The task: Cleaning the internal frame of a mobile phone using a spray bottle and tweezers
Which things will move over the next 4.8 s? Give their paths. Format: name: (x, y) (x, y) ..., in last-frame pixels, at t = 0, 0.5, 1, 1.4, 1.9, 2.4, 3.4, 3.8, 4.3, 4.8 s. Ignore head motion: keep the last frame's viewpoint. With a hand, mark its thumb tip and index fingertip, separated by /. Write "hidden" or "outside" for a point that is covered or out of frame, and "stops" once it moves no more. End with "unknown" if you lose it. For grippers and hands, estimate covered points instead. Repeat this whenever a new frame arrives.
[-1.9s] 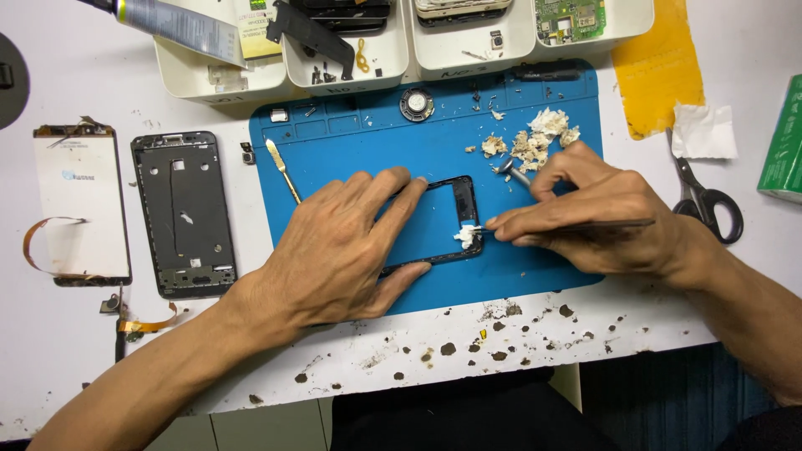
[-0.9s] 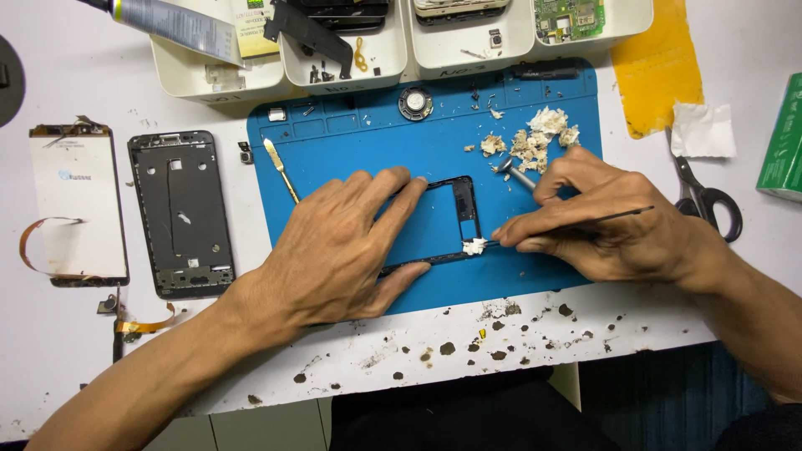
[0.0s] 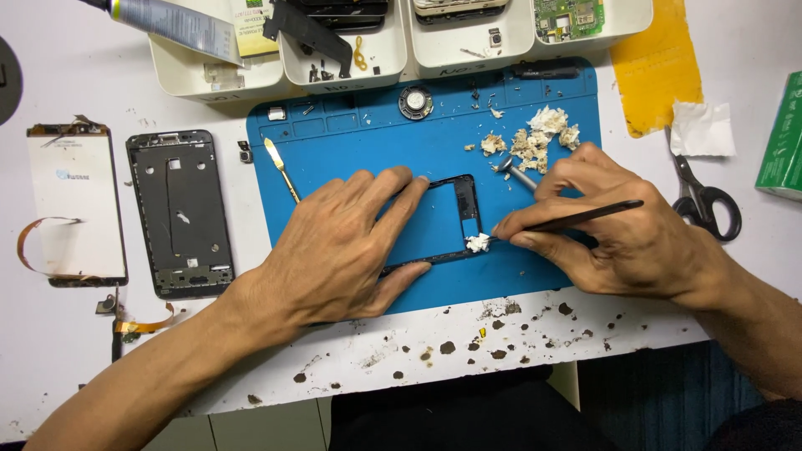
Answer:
black tweezers: (566, 220) (565, 209) (570, 178) (611, 132) (628, 137) (739, 102) (703, 114) (710, 102) (684, 112) (667, 135)
white tissue wad: (477, 243) (472, 221) (468, 189) (476, 178) hidden hidden hidden hidden hidden hidden
left hand: (431, 267)/(421, 181) (432, 269)/(422, 184) (433, 271)/(422, 183) (458, 281)/(422, 173) (444, 205)/(457, 176) (393, 172)/(385, 164) (339, 177)/(388, 157) (379, 155)/(366, 158) (382, 166)/(364, 164) (382, 145)/(359, 164)
right hand: (511, 243)/(498, 225) (512, 221)/(500, 201) (520, 189)/(506, 170) (559, 157)/(530, 148) (579, 157)/(549, 151) (662, 118)/(631, 115) (620, 142)/(606, 132) (633, 119)/(622, 114) (615, 124)/(604, 119) (637, 127)/(588, 136)

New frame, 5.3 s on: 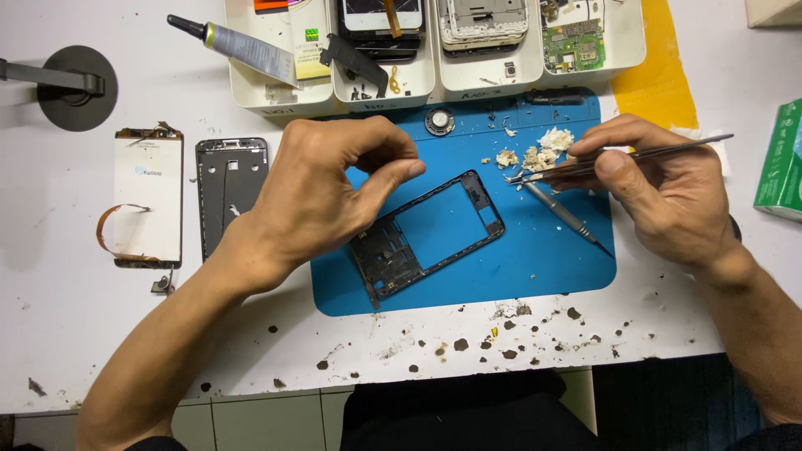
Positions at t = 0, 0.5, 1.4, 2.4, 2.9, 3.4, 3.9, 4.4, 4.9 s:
black phone midframe: (425, 236) (425, 236) (430, 263) (448, 281) (444, 281) stops
black tweezers: (627, 158) (619, 158) (586, 174) (560, 182) (554, 192) (542, 229) (539, 240) (536, 247) (537, 252)
left hand: (421, 163)/(415, 160) (390, 173)/(386, 166) (400, 247)/(407, 226) (432, 227)/(464, 209) (423, 219)/(464, 209) (430, 231)/(463, 207) (431, 228)/(453, 206) stops
right hand: (601, 159)/(577, 152) (597, 165)/(573, 167) (538, 208)/(541, 187) (516, 202)/(522, 186) (510, 210)/(516, 196) (507, 223)/(499, 221) (510, 231)/(497, 228) (515, 247)/(494, 233) (519, 245)/(495, 234)

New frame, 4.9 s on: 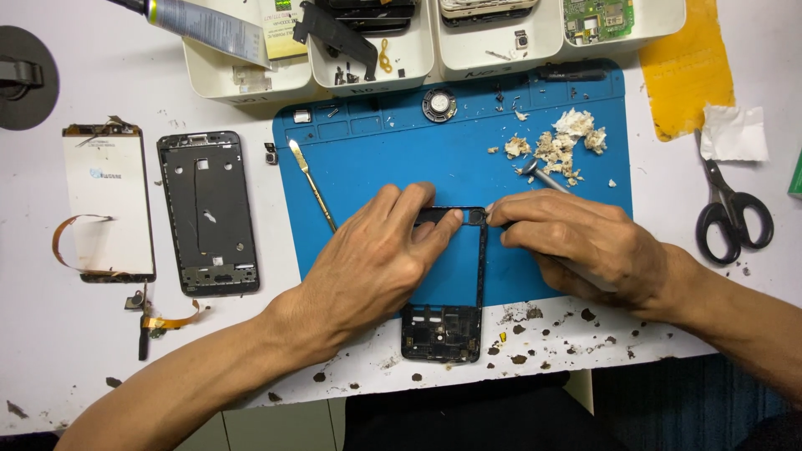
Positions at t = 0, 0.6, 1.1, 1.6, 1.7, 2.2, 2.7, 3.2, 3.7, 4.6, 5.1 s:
black phone midframe: (444, 284) (450, 283) (454, 280) (459, 281) (461, 281) (460, 280) (460, 280) (461, 279) (461, 280) (461, 287) (461, 287)
black tweezers: (558, 259) (590, 214) (571, 246) (546, 272) (547, 274) (551, 269) (545, 271) (556, 253) (572, 232) (637, 176) (614, 194)
left hand: (433, 225)/(453, 202) (409, 223)/(438, 212) (431, 220)/(437, 196) (445, 216)/(441, 202) (447, 216)/(442, 199) (445, 212)/(443, 198) (446, 213)/(446, 197) (447, 215)/(444, 196) (447, 215)/(444, 196) (413, 207)/(399, 186) (376, 254)/(379, 216)
right hand: (536, 251)/(508, 238) (520, 226)/(521, 207) (520, 231)/(508, 218) (505, 241)/(488, 220) (502, 239)/(486, 220) (499, 235)/(489, 218) (492, 230)/(484, 217) (495, 231)/(486, 213) (499, 219)/(490, 204) (545, 200)/(529, 181) (536, 213)/(512, 199)

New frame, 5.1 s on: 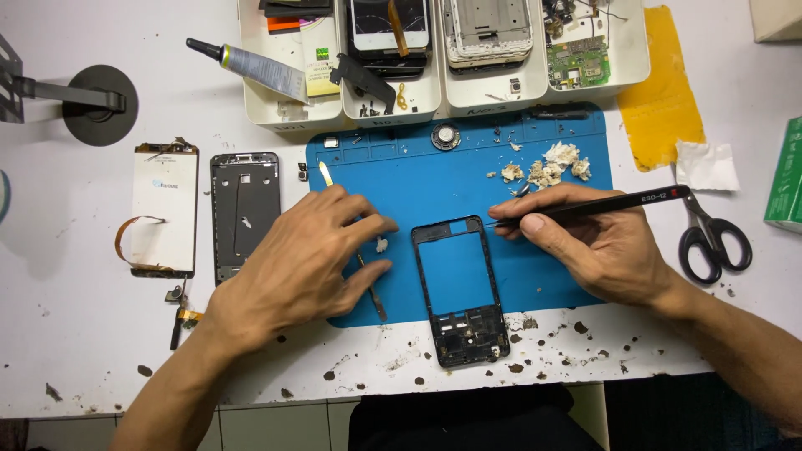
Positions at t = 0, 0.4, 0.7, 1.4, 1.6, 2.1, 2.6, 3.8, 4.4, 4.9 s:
black tweezers: (589, 208) (574, 254) (564, 268) (551, 267) (554, 256) (572, 218) (575, 222) (573, 213) (577, 215) (565, 240)
white tissue wad: (381, 244) (431, 248) (440, 253) (444, 257) (442, 259) (424, 228) (407, 199) stops
tiny white tissue scrap: hidden hidden hidden hidden hidden (469, 248) (482, 219) stops
left hand: (388, 259)/(392, 226) (430, 255)/(427, 236) (436, 259)/(431, 236) (441, 264)/(436, 241) (441, 264)/(436, 241) (396, 221)/(403, 214) (446, 266)/(454, 223) (449, 262)/(469, 230) (450, 267)/(475, 220) (451, 268)/(474, 219)
right hand: (524, 224)/(505, 213) (516, 261)/(490, 253) (505, 275)/(479, 264) (489, 277)/(473, 256) (495, 271)/(474, 252) (524, 237)/(496, 227) (516, 229)/(501, 212) (514, 222)/(504, 211) (521, 216)/(508, 207) (508, 234)/(500, 217)

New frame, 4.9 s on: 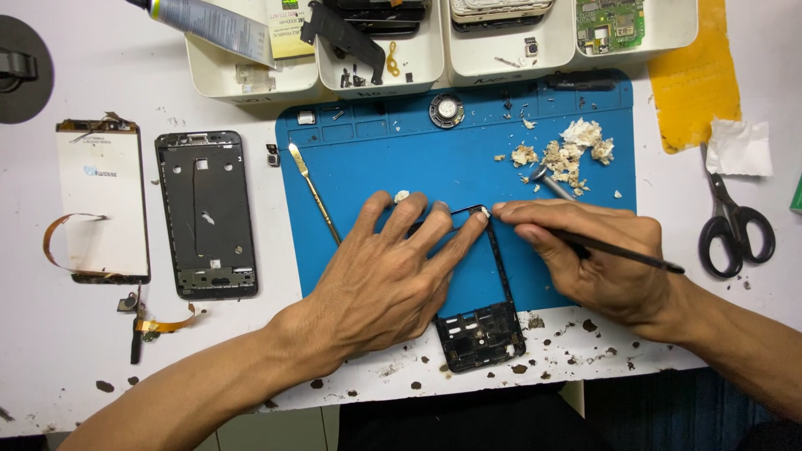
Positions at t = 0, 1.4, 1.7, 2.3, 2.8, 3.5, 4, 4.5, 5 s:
black tweezers: (586, 242) (555, 280) (579, 250) (592, 238) (573, 259) (576, 264) (567, 272) (595, 244) (583, 258)
left hand: (450, 268)/(478, 214) (444, 229)/(458, 202) (441, 229)/(464, 208) (445, 237)/(478, 209) (443, 234)/(476, 208) (444, 234)/(477, 208) (445, 226)/(461, 213) (446, 231)/(477, 210) (446, 233)/(477, 209)
right hand: (519, 232)/(509, 212) (520, 264)/(496, 232) (517, 242)/(504, 220) (525, 233)/(511, 214) (517, 248)/(505, 225) (514, 245)/(502, 226) (509, 248)/(494, 227) (526, 235)/(514, 221) (519, 244)/(508, 224)

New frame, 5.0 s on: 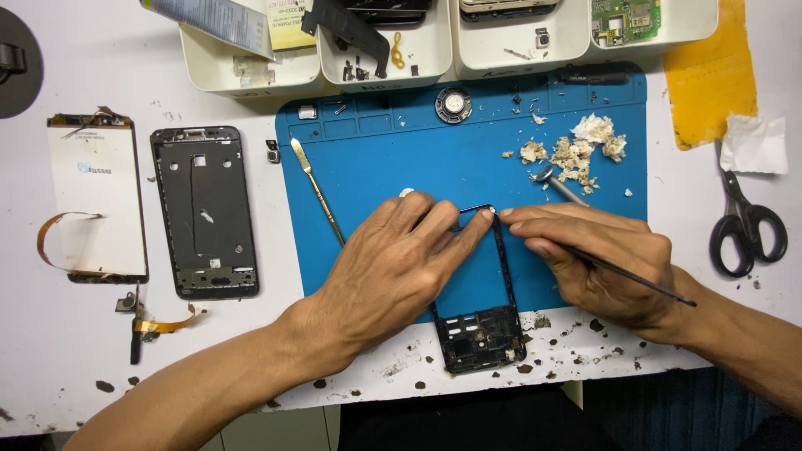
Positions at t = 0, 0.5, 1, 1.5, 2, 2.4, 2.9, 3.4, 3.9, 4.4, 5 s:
black tweezers: (595, 261) (606, 253) (590, 264) (580, 273) (571, 281) (556, 286) (564, 281) (584, 259) (588, 253) (598, 235) (595, 245)
right hand: (529, 245)/(518, 225) (534, 240)/(522, 223) (526, 245)/(515, 223) (519, 248)/(502, 228) (519, 252)/(502, 235) (509, 259)/(495, 232) (515, 264)/(499, 235) (513, 245)/(500, 227) (524, 245)/(511, 228) (531, 230)/(518, 216) (526, 235)/(514, 220)

